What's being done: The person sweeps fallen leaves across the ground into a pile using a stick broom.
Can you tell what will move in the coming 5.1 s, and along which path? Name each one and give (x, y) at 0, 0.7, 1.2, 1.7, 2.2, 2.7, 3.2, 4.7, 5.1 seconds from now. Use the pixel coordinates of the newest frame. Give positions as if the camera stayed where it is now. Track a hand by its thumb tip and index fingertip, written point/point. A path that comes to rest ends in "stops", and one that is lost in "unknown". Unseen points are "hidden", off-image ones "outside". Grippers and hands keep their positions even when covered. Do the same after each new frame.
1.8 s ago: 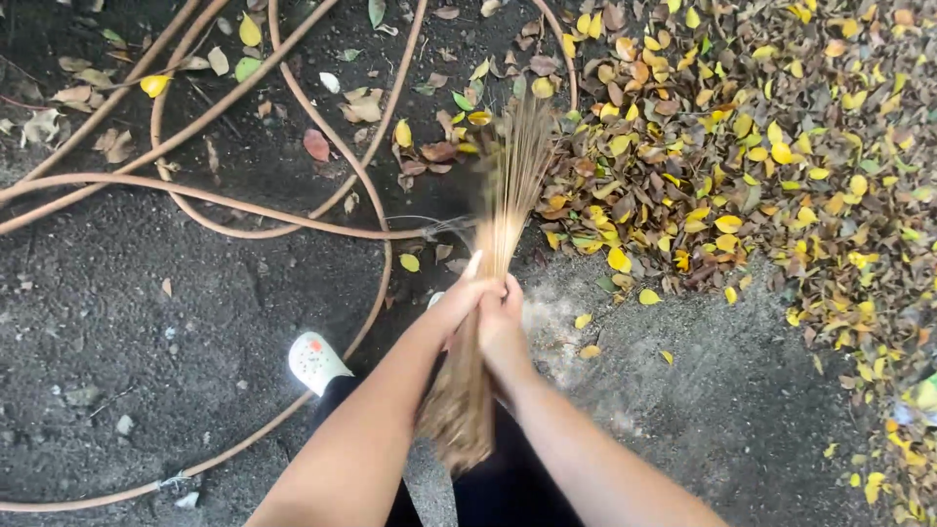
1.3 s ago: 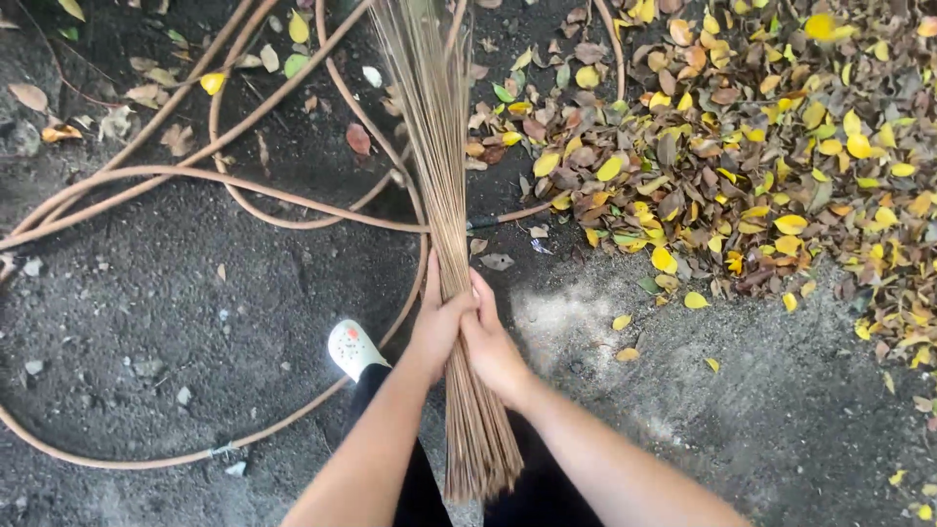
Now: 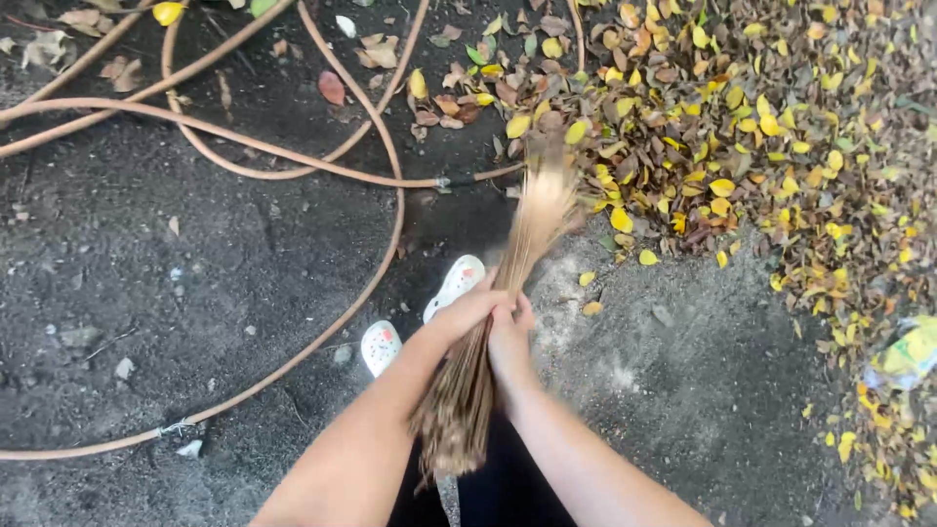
stick broom: (505, 285) (477, 291) (464, 195) (400, 123) (176, 34) (89, 19) (48, 7) outside outside
left hand: (509, 303)/(497, 270) (493, 295)/(466, 270) (484, 186)/(444, 179) (408, 120)/(383, 120) (179, 2)/(169, 12) outside outside outside outside
right hand: (507, 300)/(509, 289) (494, 318)/(478, 327) (480, 213)/(466, 237) (405, 118)/(390, 131) (161, 24)/(166, 47) (92, 42)/(87, 85) (28, 16)/(63, 23) outside outside

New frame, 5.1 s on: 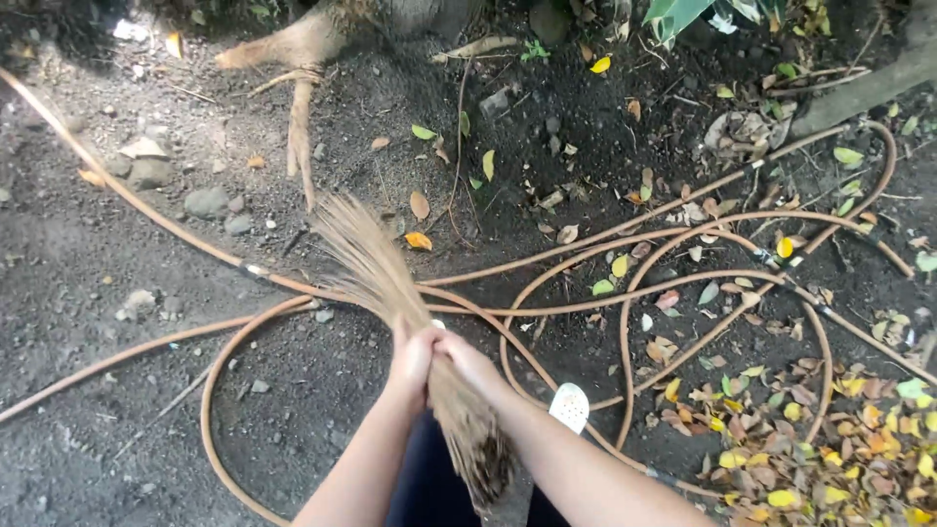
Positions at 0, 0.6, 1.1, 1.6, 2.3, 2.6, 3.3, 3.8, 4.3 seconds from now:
stick broom: (420, 329) (400, 278) (231, 206) (217, 246) (7, 136) outside outside outside outside
left hand: (436, 333)/(400, 311) (414, 281)/(406, 266) (236, 190)/(221, 189) (220, 274)/(213, 244) (11, 123)/(22, 137) outside outside outside outside
right hand: (443, 346)/(432, 352) (406, 290)/(400, 292) (237, 197)/(238, 201) (202, 280)/(236, 256) (17, 134)/(13, 150) outside outside outside outside

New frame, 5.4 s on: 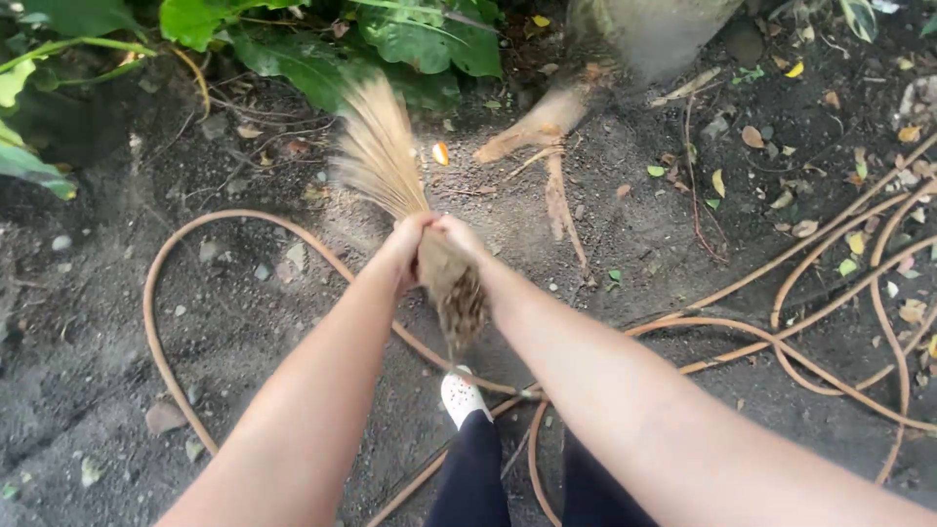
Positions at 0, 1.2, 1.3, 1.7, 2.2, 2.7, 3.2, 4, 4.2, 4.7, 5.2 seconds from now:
stick broom: (419, 220) (758, 192) (810, 192) (821, 244) (885, 217) outside outside outside outside outside outside
left hand: (439, 217)/(447, 227) (760, 193)/(762, 214) (810, 192)/(815, 215) (862, 246)/(826, 248) (893, 222)/(875, 236) outside outside outside outside outside outside
right hand: (430, 222)/(411, 239) (783, 200)/(767, 214) (826, 195)/(807, 199) (847, 253)/(814, 260) outside/(897, 221) outside outside outside outside outside outside

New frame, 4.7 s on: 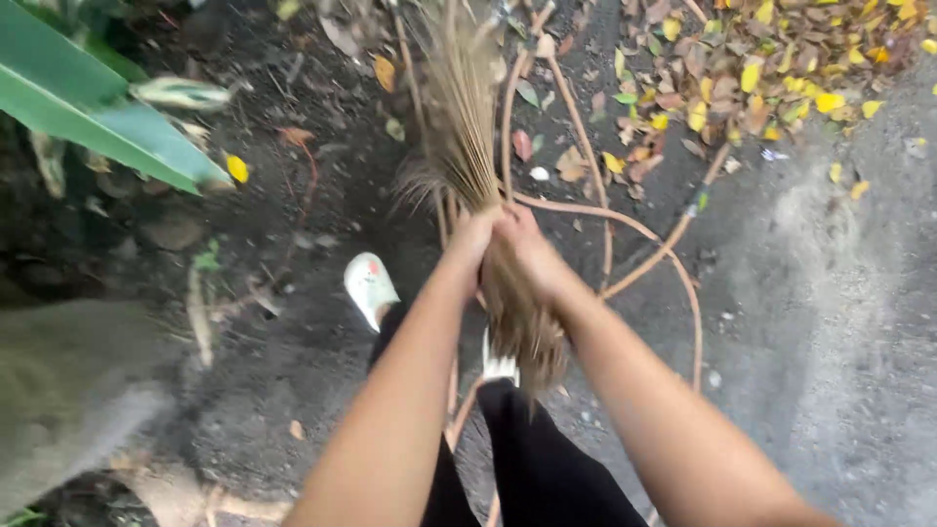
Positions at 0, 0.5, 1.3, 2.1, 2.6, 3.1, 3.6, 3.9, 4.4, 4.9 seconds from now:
stick broom: (486, 208) (339, 150) (334, 35) (472, 18) (472, 23) (494, 114) (428, 67) (418, 75) (452, 99) (483, 152)
left hand: (504, 215)/(510, 209) (353, 158)/(360, 139) (364, 45)/(366, 44) outside/(509, 16) (471, 29)/(473, 57) (494, 108)/(481, 135) (437, 59)/(433, 80) (435, 78)/(431, 101) (457, 120)/(455, 150) (478, 173)/(471, 199)
right hand: (496, 220)/(500, 208) (336, 162)/(337, 157) (363, 41)/(356, 59) (471, 47)/(458, 61) (479, 1)/(459, 13) (493, 115)/(470, 112) (409, 83)/(415, 79) (405, 119)/(384, 126) (448, 141)/(444, 122) (476, 187)/(486, 185)

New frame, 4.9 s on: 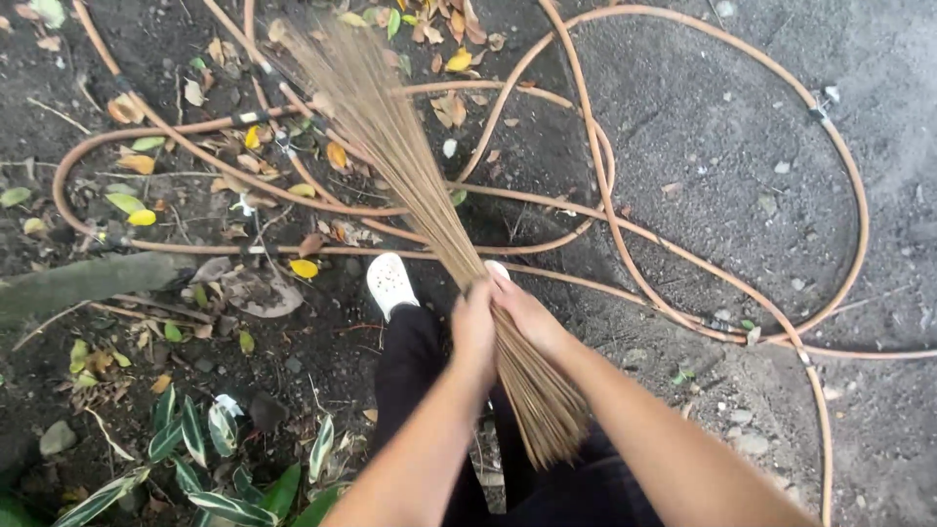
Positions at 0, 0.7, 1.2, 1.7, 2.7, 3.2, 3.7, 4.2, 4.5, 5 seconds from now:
stick broom: (463, 266) (484, 251) (540, 228) (468, 206) (492, 83) (443, 38) outside outside outside outside
pile of yellow and brown leaves: (410, 26) (410, 26) (410, 26) (410, 26) (410, 26) outside outside outside outside outside
left hand: (483, 282)/(500, 289) (498, 268)/(514, 274) (546, 237)/(557, 253) (473, 201)/(485, 220) (490, 70)/(499, 92) (437, 27)/(450, 56) (435, 6)/(466, 25) outside outside outside
right hand: (496, 289)/(489, 268) (507, 279)/(497, 256) (555, 243)/(533, 236) (476, 210)/(455, 213) (495, 84)/(484, 91) (446, 38)/(430, 52) outside/(447, 15) outside outside outside

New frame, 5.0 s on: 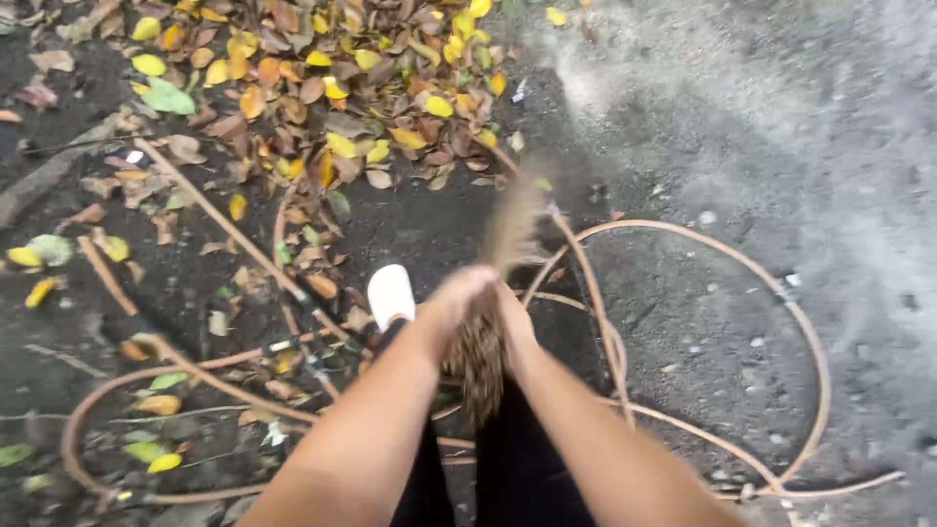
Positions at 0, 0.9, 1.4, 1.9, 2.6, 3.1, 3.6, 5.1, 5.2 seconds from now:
stick broom: (490, 281) (374, 222) (496, 187) (499, 178) (403, 69) (538, 68) outside outside outside
pile of yellow and brown leaves: (322, 81) (272, 8) outside outside outside outside outside outside outside
left hand: (488, 272)/(498, 275) (407, 221)/(413, 225) (518, 184)/(529, 192) (508, 167)/(520, 181) (417, 52)/(424, 60) (549, 45)/(561, 60) outside outside outside
right hand: (499, 285)/(481, 288) (420, 233)/(404, 226) (519, 197)/(497, 208) (511, 188)/(488, 194) (432, 87)/(413, 92) (555, 99)/(531, 110) outside outside outside

